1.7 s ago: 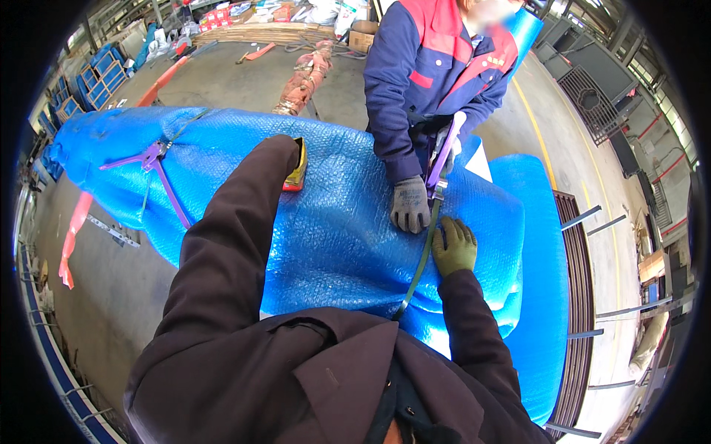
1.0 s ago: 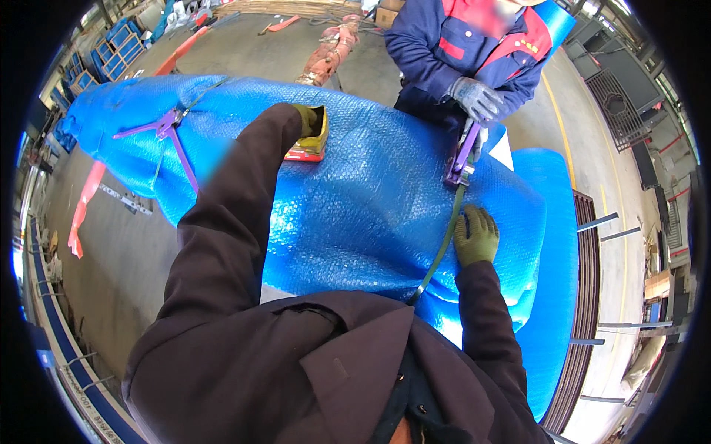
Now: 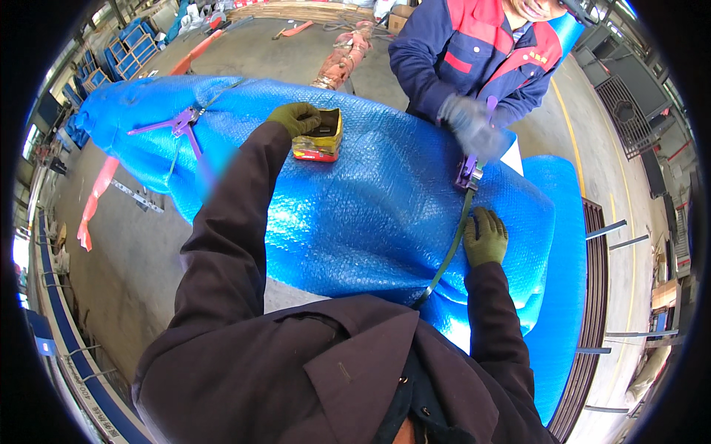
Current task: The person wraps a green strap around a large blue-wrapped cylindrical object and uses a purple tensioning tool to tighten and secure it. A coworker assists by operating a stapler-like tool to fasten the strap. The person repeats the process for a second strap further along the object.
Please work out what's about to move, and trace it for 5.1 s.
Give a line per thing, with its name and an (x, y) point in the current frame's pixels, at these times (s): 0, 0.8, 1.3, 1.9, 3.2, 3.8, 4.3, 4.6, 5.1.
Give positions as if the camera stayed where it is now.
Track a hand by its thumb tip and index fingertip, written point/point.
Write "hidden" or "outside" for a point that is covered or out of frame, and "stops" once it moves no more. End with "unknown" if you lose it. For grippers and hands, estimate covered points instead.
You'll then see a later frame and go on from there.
small metal strap seal: hidden hidden (439, 212) hidden hidden hidden (476, 215) (473, 212) (472, 210)
left hand: (317, 123)/(317, 115) (310, 102)/(311, 102) (440, 205)/(442, 198) (445, 232)/(444, 225) (453, 274)/(458, 262) (456, 237)/(462, 215) (452, 240)/(457, 217) (452, 240)/(457, 218) (453, 239)/(459, 212)
right hand: (471, 221)/(478, 209) (470, 220)/(476, 210) (471, 220)/(478, 208) (472, 224)/(477, 209) (466, 257)/(437, 265) (491, 218)/(486, 214) (480, 206)/(477, 204) (477, 205)/(473, 204) (473, 206)/(472, 202)

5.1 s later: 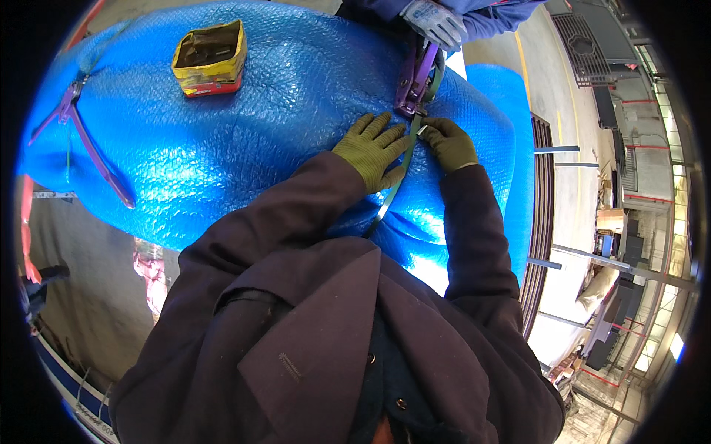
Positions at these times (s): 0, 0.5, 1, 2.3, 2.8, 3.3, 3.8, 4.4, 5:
left hand: (403, 170)/(408, 136) (402, 170)/(408, 137) (402, 172)/(407, 138) (402, 171)/(407, 138) (402, 171)/(407, 139) (401, 170)/(406, 141) (397, 171)/(406, 144) (395, 169)/(406, 144) (424, 140)/(442, 117)

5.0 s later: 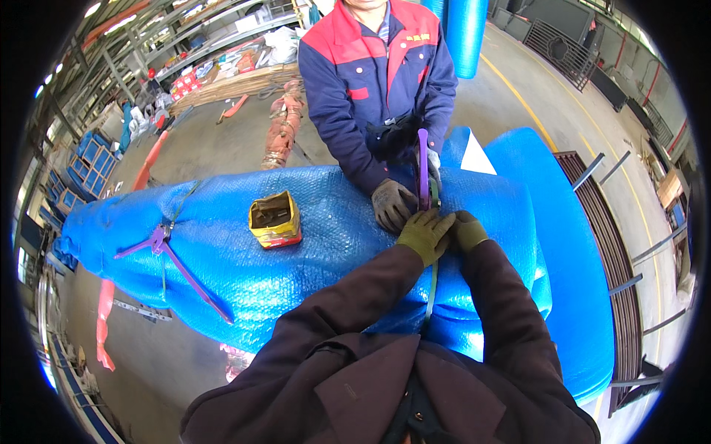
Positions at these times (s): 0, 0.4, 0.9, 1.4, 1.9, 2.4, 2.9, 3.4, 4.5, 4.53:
left hand: (446, 239)/(452, 215) (431, 229)/(450, 217) (428, 242)/(451, 232) (437, 253)/(446, 240) (438, 251)/(445, 239) (434, 254)/(446, 239) (426, 249)/(440, 225) (409, 255)/(410, 237) (419, 257)/(416, 246) (419, 257)/(416, 247)
right hand: (448, 215)/(445, 216) (466, 209)/(461, 205) (466, 208)/(462, 204) (464, 211)/(461, 206) (460, 212)/(458, 209) (458, 213)/(457, 210) (451, 215)/(448, 212) (429, 233)/(436, 235) (442, 237)/(454, 238) (442, 237)/(454, 238)

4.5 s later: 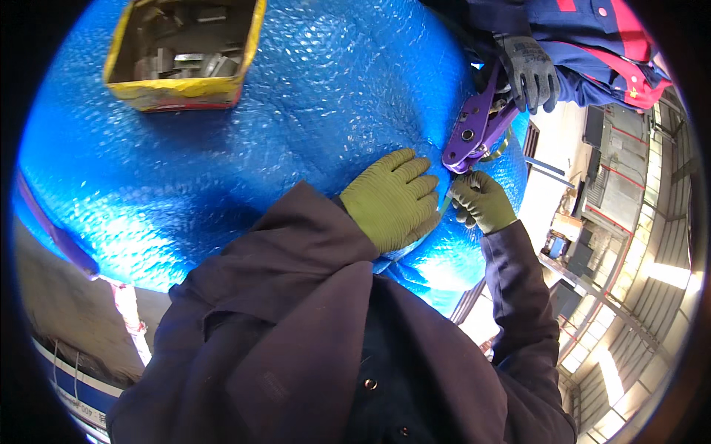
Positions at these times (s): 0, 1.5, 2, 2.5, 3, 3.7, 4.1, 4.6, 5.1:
purple long-handled strap crimper: (53, 231) hidden (32, 231) (27, 186) (87, 83) (413, 225) (479, 171) (446, 156) (461, 177)
right hand: (451, 186)/(457, 190) (474, 148)/(464, 146) (216, 323)/(164, 266) (43, 298)/(45, 242) (254, 100)/(224, 88) (565, 264)/(546, 258) (560, 246)/(551, 231) (535, 215)/(523, 201) (544, 224)/(536, 208)

